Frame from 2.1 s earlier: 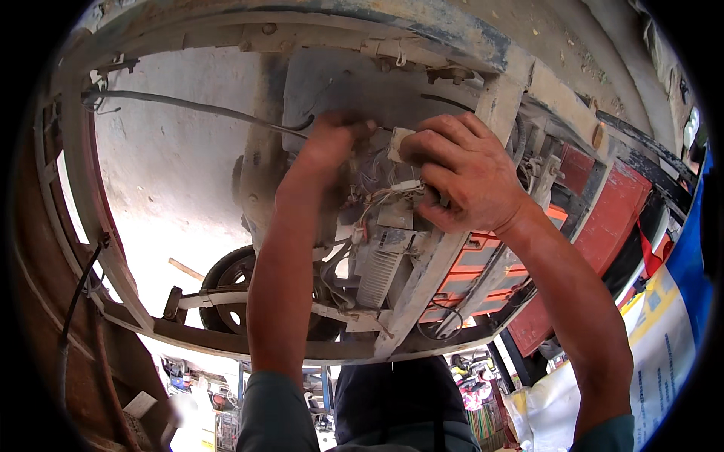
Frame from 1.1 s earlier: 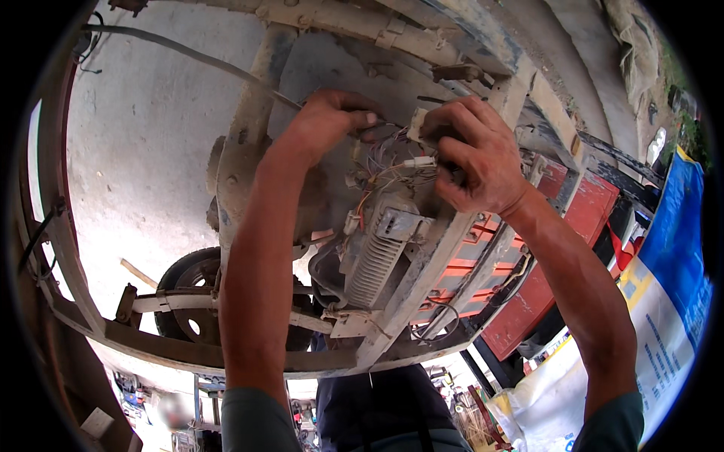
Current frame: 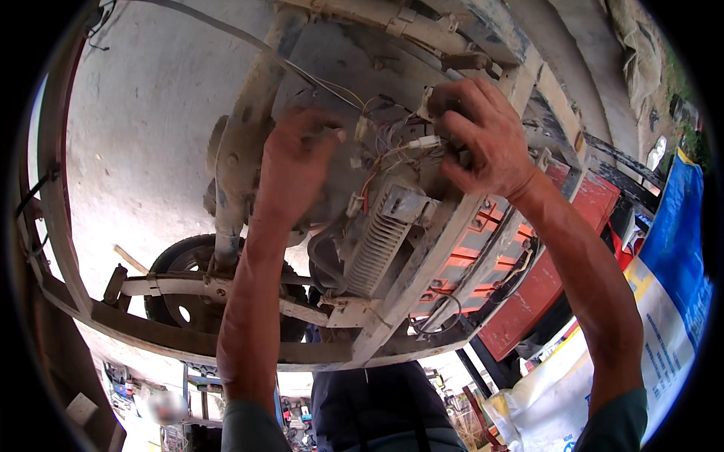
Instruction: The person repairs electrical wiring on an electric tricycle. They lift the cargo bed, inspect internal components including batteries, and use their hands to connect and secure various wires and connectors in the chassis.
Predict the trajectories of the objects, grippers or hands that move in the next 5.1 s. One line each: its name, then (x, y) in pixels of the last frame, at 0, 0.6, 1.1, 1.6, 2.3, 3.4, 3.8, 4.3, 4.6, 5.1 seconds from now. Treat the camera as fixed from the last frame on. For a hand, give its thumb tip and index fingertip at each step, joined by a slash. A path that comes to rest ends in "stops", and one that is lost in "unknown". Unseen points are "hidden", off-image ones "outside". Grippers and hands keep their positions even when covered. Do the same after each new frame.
left hand: (341, 135)/(339, 123) (372, 147)/(373, 142) (363, 177)/(370, 166) (347, 149)/(352, 153) (334, 157)/(344, 154) (367, 158)/(360, 139) (348, 169)/(343, 160) (352, 190)/(347, 182) (346, 183)/(348, 183) (326, 202)/(325, 199)
right hand: (457, 155)/(456, 135) (451, 156)/(447, 137) (438, 149)/(455, 134) (442, 150)/(459, 136) (442, 146)/(456, 131) (440, 143)/(456, 130) (445, 137)/(459, 127) (447, 135)/(460, 123) stops

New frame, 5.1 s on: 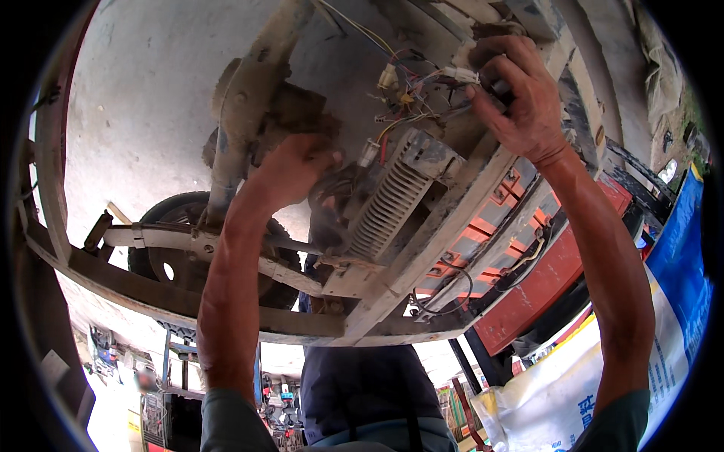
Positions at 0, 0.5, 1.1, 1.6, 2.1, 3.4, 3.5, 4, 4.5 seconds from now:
left hand: (336, 156)/(335, 155) (335, 185)/(340, 183) (337, 183)/(344, 177) (385, 196)/(365, 161) (396, 180)/(380, 149) (380, 93)/(397, 98) (385, 99)/(398, 101) (388, 104)/(399, 103) (375, 107)/(383, 96)
right hand: (477, 90)/(490, 78) (477, 89)/(495, 81) (480, 88)/(497, 79) (478, 90)/(494, 81) (481, 91)/(491, 77) (484, 119)/(482, 87) stops

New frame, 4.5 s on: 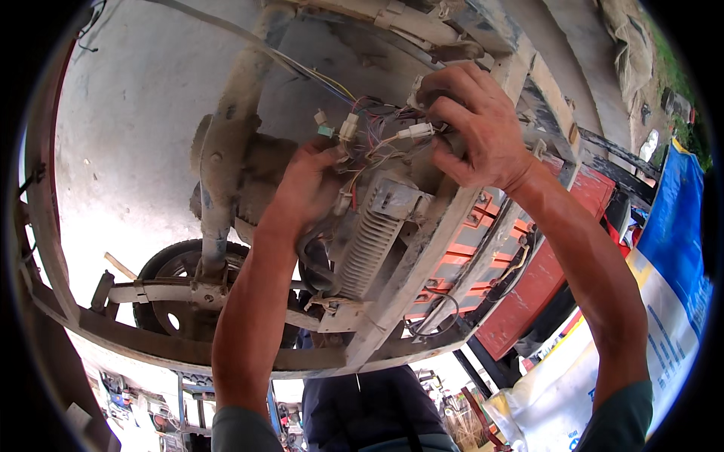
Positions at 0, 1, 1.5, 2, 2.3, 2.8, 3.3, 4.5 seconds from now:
left hand: (343, 149)/(351, 135) (308, 150)/(308, 128) (302, 147)/(312, 140) (296, 144)/(311, 141) (299, 149)/(309, 142) (305, 147)/(313, 139) (319, 159)/(297, 128) (313, 150)/(320, 149)
right hand: (447, 145)/(439, 115) (455, 141)/(451, 119) (452, 144)/(446, 116) (456, 138)/(457, 120) (452, 140)/(449, 116) stops

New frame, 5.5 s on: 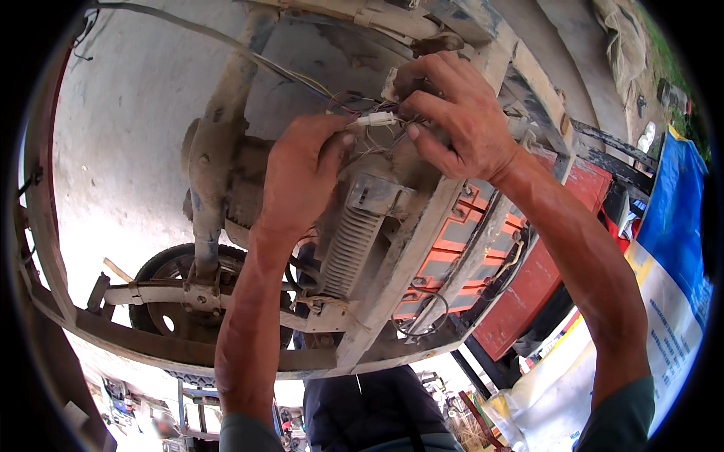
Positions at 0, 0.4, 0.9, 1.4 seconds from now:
bundle of colored wires with white connectors: (369, 121) (347, 126) (367, 129) (364, 118)
left hand: (341, 142)/(340, 120) (294, 150)/(293, 133) (406, 234)/(389, 180) (401, 138)/(387, 112)
right hand: (420, 131)/(420, 111) (425, 104)/(424, 83) (430, 90)/(432, 84) (460, 318)/(448, 308)

